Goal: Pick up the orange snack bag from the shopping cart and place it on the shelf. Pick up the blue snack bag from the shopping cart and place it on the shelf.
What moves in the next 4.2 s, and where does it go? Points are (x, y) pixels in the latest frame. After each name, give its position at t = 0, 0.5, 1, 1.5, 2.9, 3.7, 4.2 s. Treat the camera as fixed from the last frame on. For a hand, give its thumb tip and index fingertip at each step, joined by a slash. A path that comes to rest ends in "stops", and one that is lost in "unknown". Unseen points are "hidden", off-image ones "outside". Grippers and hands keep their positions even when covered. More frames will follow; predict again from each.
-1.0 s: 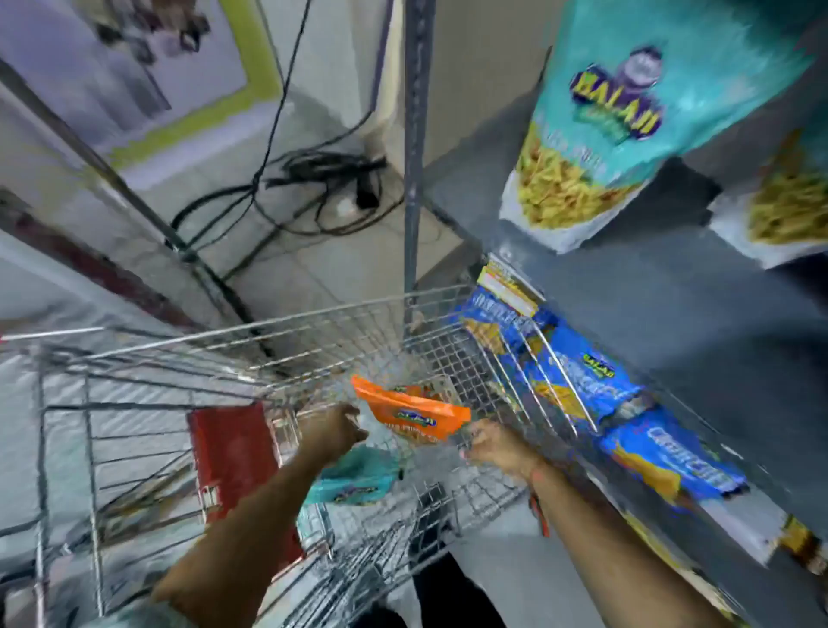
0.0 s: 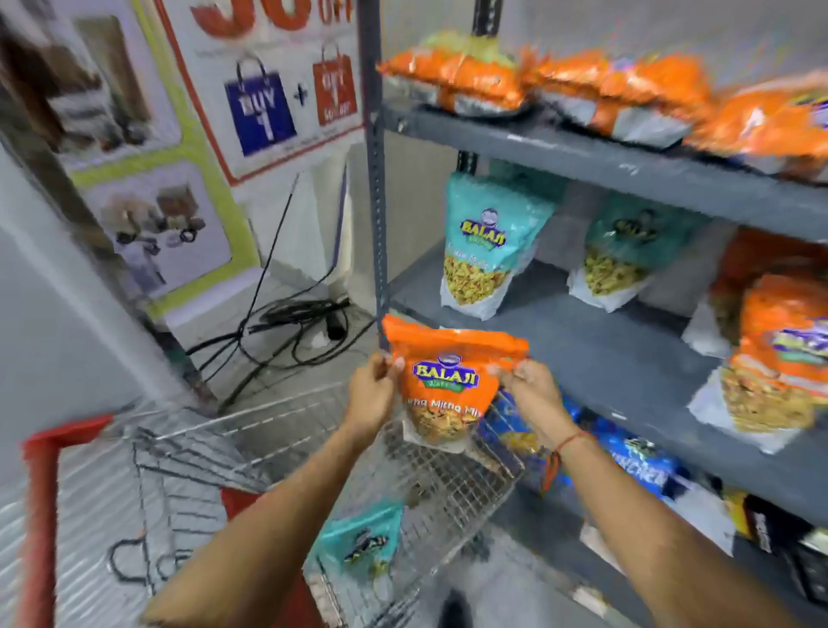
orange Balaji Tikha Mitha Mix snack bag: (448, 383) (635, 219) (750, 224) outside outside stops
left hand: (401, 362)/(401, 375) (564, 109)/(561, 139) (671, 94)/(673, 125) (822, 344)/(819, 362) outside (292, 475)/(288, 472) (329, 553)/(323, 549)
right hand: (490, 371)/(492, 382) (788, 109)/(757, 128) outside outside outside (429, 455)/(427, 446) (395, 518)/(390, 513)

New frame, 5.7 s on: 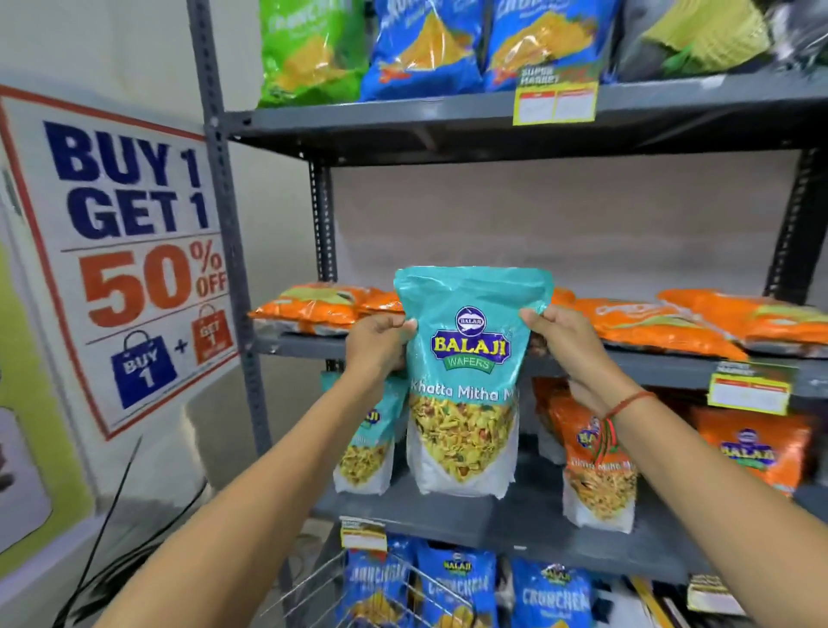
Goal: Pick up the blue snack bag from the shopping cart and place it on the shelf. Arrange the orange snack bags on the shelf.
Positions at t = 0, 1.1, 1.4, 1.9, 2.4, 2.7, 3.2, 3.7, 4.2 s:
orange Balaji Tikha Mitha Mix snack bag: (753, 453) (753, 453) (753, 453) (753, 453) (753, 453) (753, 453) (753, 453) (746, 478) (753, 481)
teal-blue Balaji Khatta Mitha Mix snack bag: (467, 378) (474, 439) (476, 442) (478, 450) stops
left hand: (414, 321)/(419, 334) (442, 412)/(443, 413) (444, 416)/(445, 421) (465, 502)/(449, 475) (460, 501)/(448, 476) (465, 483)/(450, 464) (649, 551)/(643, 523) (731, 535)/(683, 503) (735, 526)/(699, 509)
right hand: (522, 310)/(512, 320) (510, 409)/(508, 420) (512, 413)/(508, 420) (488, 513)/(495, 483) (483, 507)/(488, 482) (499, 510)/(520, 470) (692, 545)/(706, 525) (759, 540)/(776, 521) (768, 538)/(777, 517)

